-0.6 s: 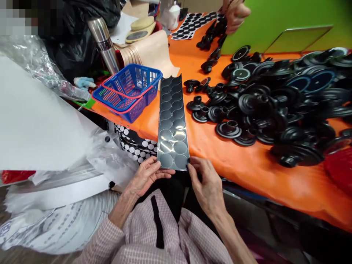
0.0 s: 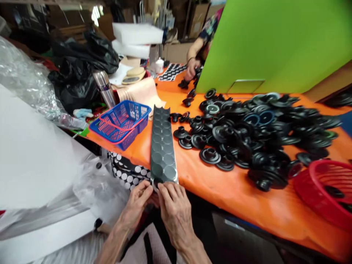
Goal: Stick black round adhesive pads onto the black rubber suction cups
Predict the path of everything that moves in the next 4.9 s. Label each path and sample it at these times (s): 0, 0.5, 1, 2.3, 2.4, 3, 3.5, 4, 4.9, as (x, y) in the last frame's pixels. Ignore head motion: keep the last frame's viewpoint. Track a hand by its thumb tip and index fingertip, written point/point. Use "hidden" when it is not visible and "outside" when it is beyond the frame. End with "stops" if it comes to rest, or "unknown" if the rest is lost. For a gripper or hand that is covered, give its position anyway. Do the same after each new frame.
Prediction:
long sheet of black adhesive pads: (163, 148) (173, 139) (173, 139) (173, 139) (173, 139) (173, 139) (173, 139) (170, 146) (166, 143)
black rubber suction cup: (180, 133) (180, 133) (185, 132) (181, 169) (181, 168) (179, 168) (177, 170) (148, 139) (132, 118)
black round adhesive pad: (158, 183) (164, 182) (193, 178) (184, 168) (184, 167) (181, 167) (179, 169) (148, 136) (134, 117)
black round adhesive pad: (183, 185) (196, 181) (196, 181) hidden hidden hidden hidden hidden (176, 175)
left hand: (154, 185)/(153, 191) (171, 173)/(164, 176) (188, 132)/(187, 127) (186, 173)/(185, 158) (186, 173)/(185, 158) (183, 172)/(183, 158) (182, 166)/(178, 159) (149, 133)/(148, 129) (163, 170)/(164, 163)
right hand: (165, 186)/(162, 182) (171, 191)/(163, 180) (211, 179)/(202, 181) (196, 167)/(192, 170) (196, 167)/(191, 171) (192, 167)/(190, 170) (187, 169)/(186, 171) (178, 185)/(174, 172) (172, 178)/(175, 170)

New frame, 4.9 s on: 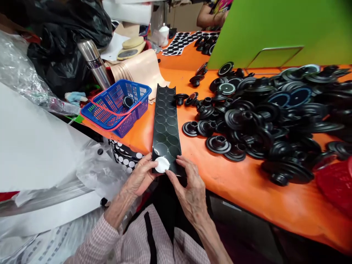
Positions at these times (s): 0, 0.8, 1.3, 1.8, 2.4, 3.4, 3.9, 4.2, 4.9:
black rubber suction cup: (191, 128) (191, 128) (188, 128) (174, 137) (174, 157) (172, 158) (153, 132) (123, 107) (123, 107)
black round adhesive pad: (176, 168) (173, 163) (205, 174) (196, 160) (176, 157) (171, 158) (146, 129) (110, 100) hidden
black round adhesive pad: (161, 149) (157, 151) (154, 153) (154, 153) (154, 153) (154, 153) (154, 153) (154, 153) (162, 155)
left hand: (161, 162)/(163, 154) (176, 160)/(168, 162) (197, 126)/(194, 121) (176, 130)/(179, 131) (173, 165)/(176, 147) (172, 157)/(174, 148) (144, 121)/(147, 113) (136, 125)/(135, 126) (159, 160)/(158, 161)
right hand: (172, 170)/(176, 161) (175, 176)/(174, 160) (219, 170)/(212, 172) (208, 159)/(209, 155) (187, 155)/(184, 157) (180, 156)/(181, 159) (153, 121)/(155, 127) (165, 127)/(166, 124) (168, 154)/(164, 152)

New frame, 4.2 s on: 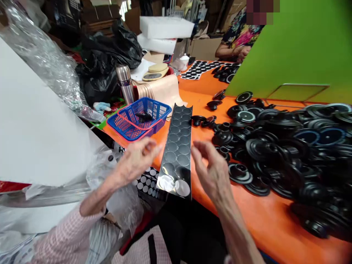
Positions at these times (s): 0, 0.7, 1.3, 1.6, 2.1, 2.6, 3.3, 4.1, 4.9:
long sheet of black adhesive pads: (178, 150) (183, 146) (187, 150) (187, 150) (187, 150) (187, 150) (187, 150) (187, 150) (183, 148)
black rubber suction cup: (222, 153) (222, 153) (222, 153) (221, 154) (201, 160) (201, 173) (199, 173) (172, 136) (140, 121)
black round adhesive pad: (168, 169) (176, 172) (207, 175) (226, 186) (219, 183) (203, 174) (201, 173) (172, 135) (142, 123)
left hand: (162, 141)/(158, 141) (176, 177)/(174, 178) (212, 169)/(209, 166) (233, 156)/(235, 147) (210, 158)/(212, 158) (207, 179)/(211, 165) (206, 177)/(209, 166) (177, 129)/(175, 122) (184, 176)/(182, 166)
right hand: (188, 146)/(187, 143) (186, 173)/(181, 170) (225, 180)/(217, 181) (248, 194)/(238, 193) (241, 187)/(236, 188) (221, 177)/(214, 180) (215, 177)/(212, 181) (179, 133)/(181, 140) (188, 178)/(189, 175)

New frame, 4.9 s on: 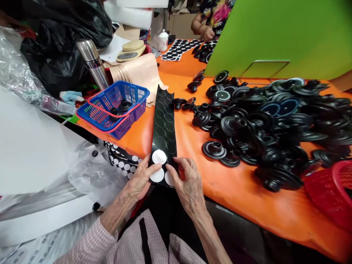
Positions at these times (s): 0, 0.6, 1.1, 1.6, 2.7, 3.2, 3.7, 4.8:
black rubber suction cup: (214, 150) (214, 150) (216, 148) (189, 147) (183, 158) (179, 155) (165, 145) (116, 107)
black round adhesive pad: (172, 159) (175, 168) (230, 168) (210, 167) (184, 159) (180, 155) (164, 144) (116, 107)
left hand: (165, 162)/(163, 153) (170, 159)/(161, 160) (225, 152)/(225, 141) (195, 142)/(199, 144) (184, 164)/(190, 149) (185, 156)/(184, 148) (165, 136)/(167, 130) (165, 155)/(163, 157)
right hand: (169, 164)/(171, 160) (183, 170)/(175, 165) (243, 173)/(236, 176) (226, 169)/(232, 159) (195, 159)/(192, 162) (191, 159)/(189, 162) (165, 139)/(170, 146) (165, 154)/(161, 150)

